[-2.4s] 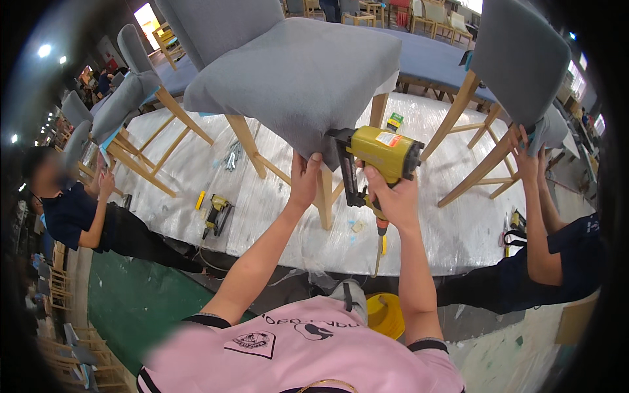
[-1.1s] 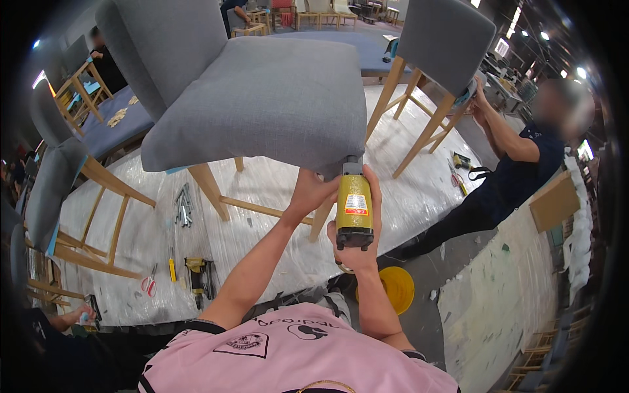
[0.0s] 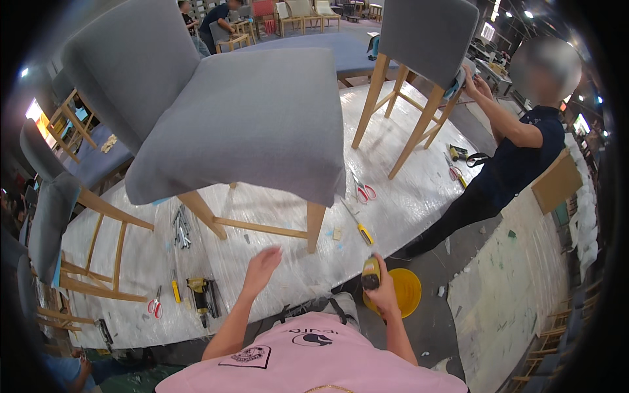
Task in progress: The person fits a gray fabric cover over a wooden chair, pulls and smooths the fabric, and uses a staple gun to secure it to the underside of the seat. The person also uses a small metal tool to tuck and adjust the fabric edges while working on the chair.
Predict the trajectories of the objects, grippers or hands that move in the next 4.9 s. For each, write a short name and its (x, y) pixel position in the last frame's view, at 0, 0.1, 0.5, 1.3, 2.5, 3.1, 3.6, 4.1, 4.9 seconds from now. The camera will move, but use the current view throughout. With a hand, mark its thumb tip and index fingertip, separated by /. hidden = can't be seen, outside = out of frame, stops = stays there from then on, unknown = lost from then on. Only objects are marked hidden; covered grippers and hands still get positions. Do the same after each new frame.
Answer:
yellow pneumatic staple gun: (371, 273) (371, 281) (375, 252) (391, 228) stops
wooden chair with gray fabric cover: (244, 126) (244, 126) (244, 126) (287, 103) (237, 98) (231, 118) (224, 112) (234, 109) (220, 112)
left hand: (279, 258)/(278, 251) (266, 281)/(270, 283) (248, 226)/(233, 212) (315, 189)/(299, 174) (170, 150)/(155, 139) (156, 133)/(147, 126) (192, 97)/(163, 100) (261, 85)/(238, 77) (328, 129)/(323, 115)
right hand: (365, 286)/(375, 253) (367, 293)/(376, 264) (373, 263)/(376, 238) (351, 183)/(351, 178) (327, 98)/(313, 99) (307, 153)/(294, 149) (301, 99)/(292, 87) (308, 100)/(293, 85) (255, 70)/(243, 62)

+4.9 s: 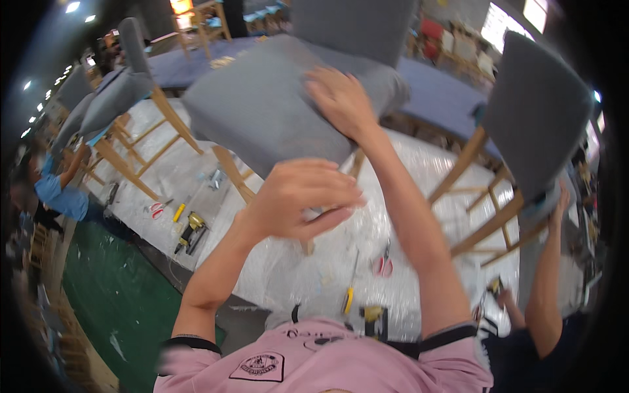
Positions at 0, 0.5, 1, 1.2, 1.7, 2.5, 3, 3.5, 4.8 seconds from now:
wooden chair with gray fabric cover: (290, 103) (274, 99) (292, 110) (283, 112) (287, 118) (296, 116) (294, 100) (300, 103) (315, 110)
left hand: (334, 202)/(344, 182) (321, 126)/(316, 112) (332, 173)/(272, 136) (338, 181)/(260, 153) (328, 187)/(256, 156) (303, 202)/(265, 169) (327, 198)/(309, 183) (318, 193)/(308, 188) (202, 182)/(195, 165)
right hand: (315, 84)/(316, 69) (354, 87)/(338, 91) unknown

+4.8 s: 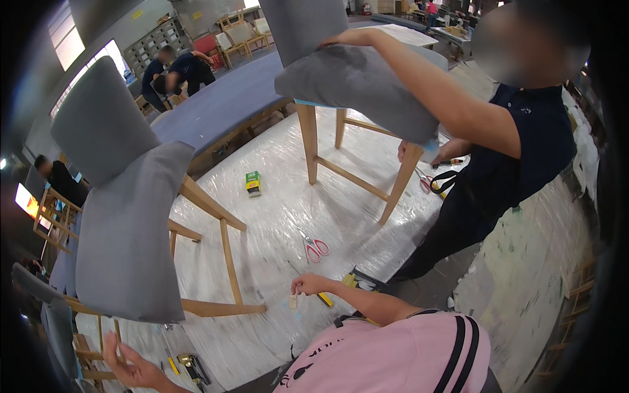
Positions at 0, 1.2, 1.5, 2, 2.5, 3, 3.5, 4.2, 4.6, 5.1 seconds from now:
wooden chair with gray fabric cover: (128, 236) (118, 250) (123, 242) (144, 238) (139, 261) (142, 269) (146, 266) (139, 249) (127, 250) (127, 259)
yellow-handled metal tucking tool: (316, 290) (316, 290) (316, 290) (316, 290) (315, 287) (232, 273) (219, 277) (192, 276) (178, 271) (176, 271)
small wad of white padding: hidden (228, 285) (183, 286) (202, 276) (175, 285) (175, 285) hidden hidden hidden hidden
left hand: (125, 341)/(113, 335) (169, 294)/(160, 292) (161, 286)/(154, 287) (162, 295)/(155, 293) (164, 294)/(155, 293) (165, 291)/(157, 288) (170, 292)/(161, 290) (177, 298)/(166, 296) (160, 290)/(131, 289) (159, 288)/(129, 289)
right hand: (299, 290)/(294, 293) (235, 273)/(230, 274) (181, 282)/(177, 282) (189, 291)/(191, 282) (319, 294)/(318, 285) (242, 274)/(254, 282) (228, 279)/(244, 279) (198, 279)/(206, 277) (191, 268)/(197, 261) (188, 268)/(197, 258)

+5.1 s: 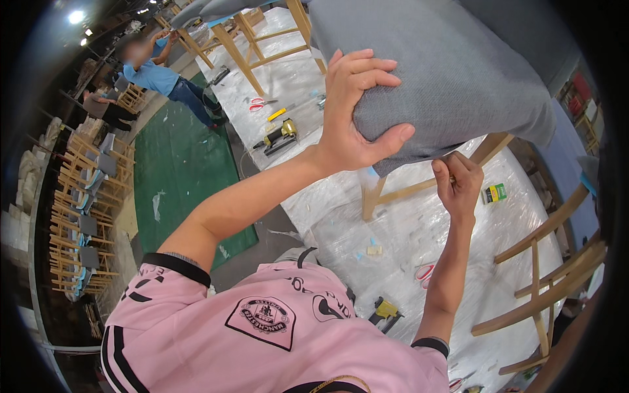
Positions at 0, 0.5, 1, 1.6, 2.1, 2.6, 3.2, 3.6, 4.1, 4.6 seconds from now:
wooden chair with gray fabric cover: (432, 74) (430, 72) (427, 75) (428, 77) (432, 73) (436, 45) (405, 55) (398, 58) (396, 62) (408, 66)
yellow-handled metal tucking tool: (437, 160) (435, 165) (431, 163) (426, 169) (413, 177) (396, 249) (395, 265) stops
left hand: (405, 131)/(392, 83) (403, 129)/(395, 85) (400, 129)/(395, 84) (399, 129)/(395, 86) (401, 135)/(395, 90) (427, 155)/(445, 148) (373, 143)/(374, 161) (363, 137)/(372, 139) (368, 153)/(362, 168) (347, 135)/(345, 129)
right hand: (429, 159)/(441, 168) (431, 162)/(442, 173) (430, 164)/(442, 177) (423, 172)/(433, 189) (414, 185)/(413, 202) (396, 251)/(395, 252) (397, 154)/(383, 175) (398, 158)/(385, 186) (396, 175)/(382, 201) (391, 181)/(378, 204)

